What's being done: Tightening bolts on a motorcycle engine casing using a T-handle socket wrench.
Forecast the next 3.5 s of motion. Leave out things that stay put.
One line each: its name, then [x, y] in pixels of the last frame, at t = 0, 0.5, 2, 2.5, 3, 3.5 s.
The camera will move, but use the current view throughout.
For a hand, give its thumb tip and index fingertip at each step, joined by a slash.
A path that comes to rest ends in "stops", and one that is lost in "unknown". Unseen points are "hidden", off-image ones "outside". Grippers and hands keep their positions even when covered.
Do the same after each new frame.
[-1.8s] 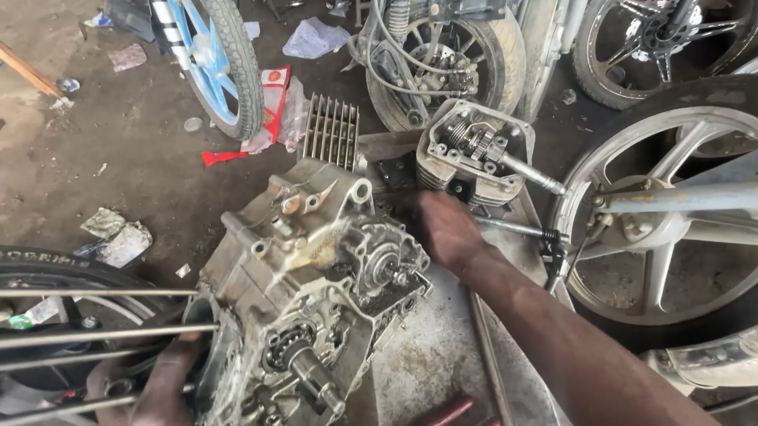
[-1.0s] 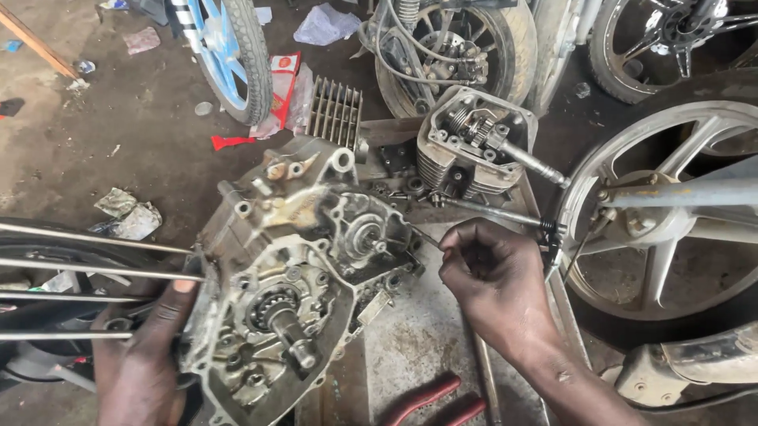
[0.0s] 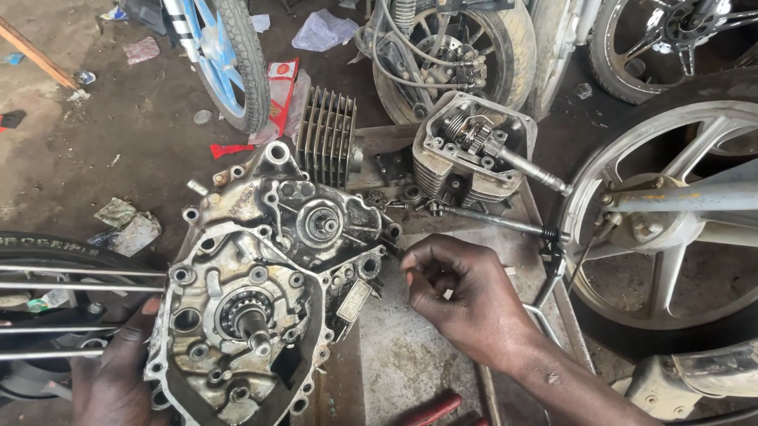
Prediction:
three-way socket wrench: [535, 310] [535, 310] [535, 310] [536, 322] [532, 306] [495, 312]
left hand: [158, 298]/[137, 270] [163, 309]/[144, 298] unknown
right hand: [409, 290]/[398, 282] [417, 274]/[407, 276] [404, 273]/[395, 259] [495, 297]/[502, 312] [503, 282]/[500, 279] [444, 286]/[443, 270]

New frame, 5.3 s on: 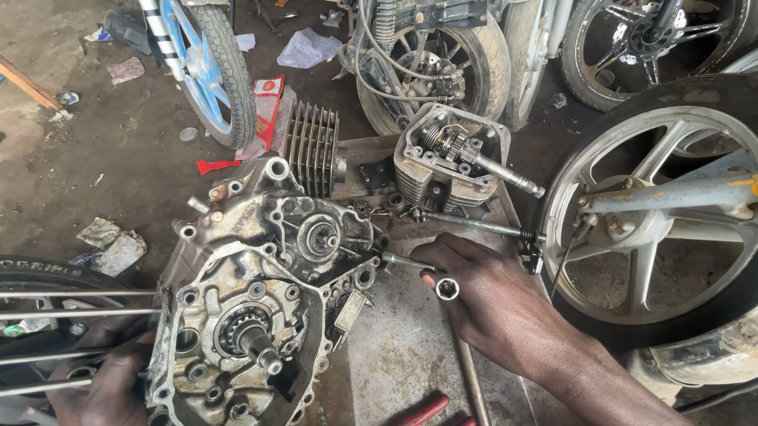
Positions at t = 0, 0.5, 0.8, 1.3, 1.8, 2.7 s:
three-way socket wrench: [441, 278] [444, 272] [459, 264] [439, 276] [436, 282] [431, 277]
right hand: [429, 278]/[414, 263] [428, 280]/[416, 260] [451, 272]/[440, 261] [466, 293]/[426, 267] [414, 287]/[422, 324] [426, 269]/[426, 322]

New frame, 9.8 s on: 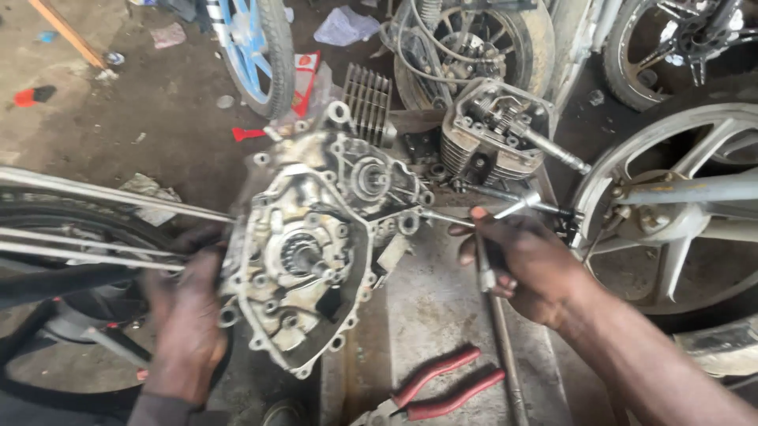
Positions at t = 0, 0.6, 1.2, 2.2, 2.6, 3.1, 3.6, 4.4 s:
metal engine crankcase with long studs: [320, 231] [325, 215] [328, 222] [333, 227] stops
three-way socket wrench: [480, 225] [495, 220] [479, 229] [490, 229] [483, 248] [483, 241] [486, 255] [486, 257]
left hand: [220, 249]/[215, 232] [233, 222]/[222, 213] [239, 222]/[224, 225] [241, 227]/[230, 217] [240, 231]/[229, 219] stops
right hand: [481, 222]/[467, 257] [486, 216]/[492, 268] [468, 224]/[467, 273] [484, 226]/[471, 265] [475, 249]/[474, 238] [471, 232]/[458, 271] [522, 280]/[464, 229] [508, 285]/[457, 233]

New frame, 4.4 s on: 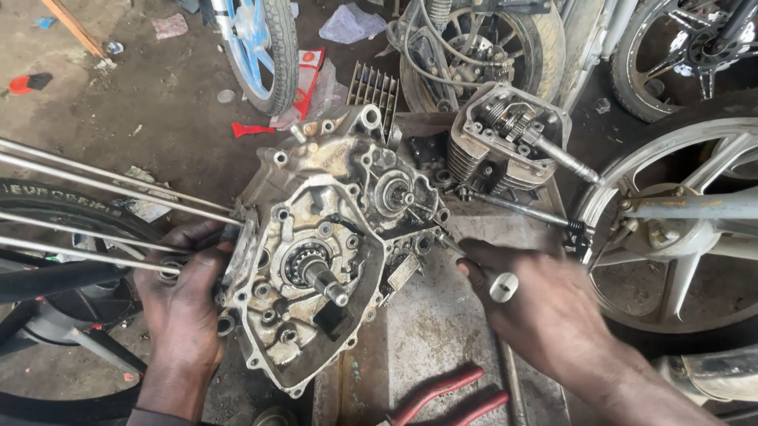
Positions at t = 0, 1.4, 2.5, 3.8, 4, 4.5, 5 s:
three-way socket wrench: [491, 271] [493, 273] [491, 273] [493, 265] [495, 267] [497, 263] [485, 256]
right hand: [514, 302]/[461, 245] [541, 302]/[483, 267] [519, 309]/[475, 241] [494, 264]/[490, 257] [498, 274]/[479, 251] [486, 270]/[477, 261] [482, 256]/[473, 292]

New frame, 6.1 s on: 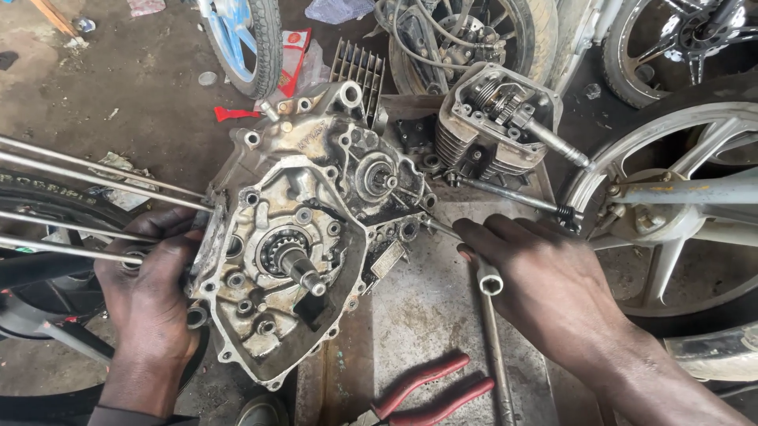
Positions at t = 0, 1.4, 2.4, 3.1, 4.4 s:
right hand: [479, 260]/[461, 236] [466, 250]/[454, 234] [465, 257]/[447, 240] [489, 253]/[470, 238] [518, 266]/[466, 221]

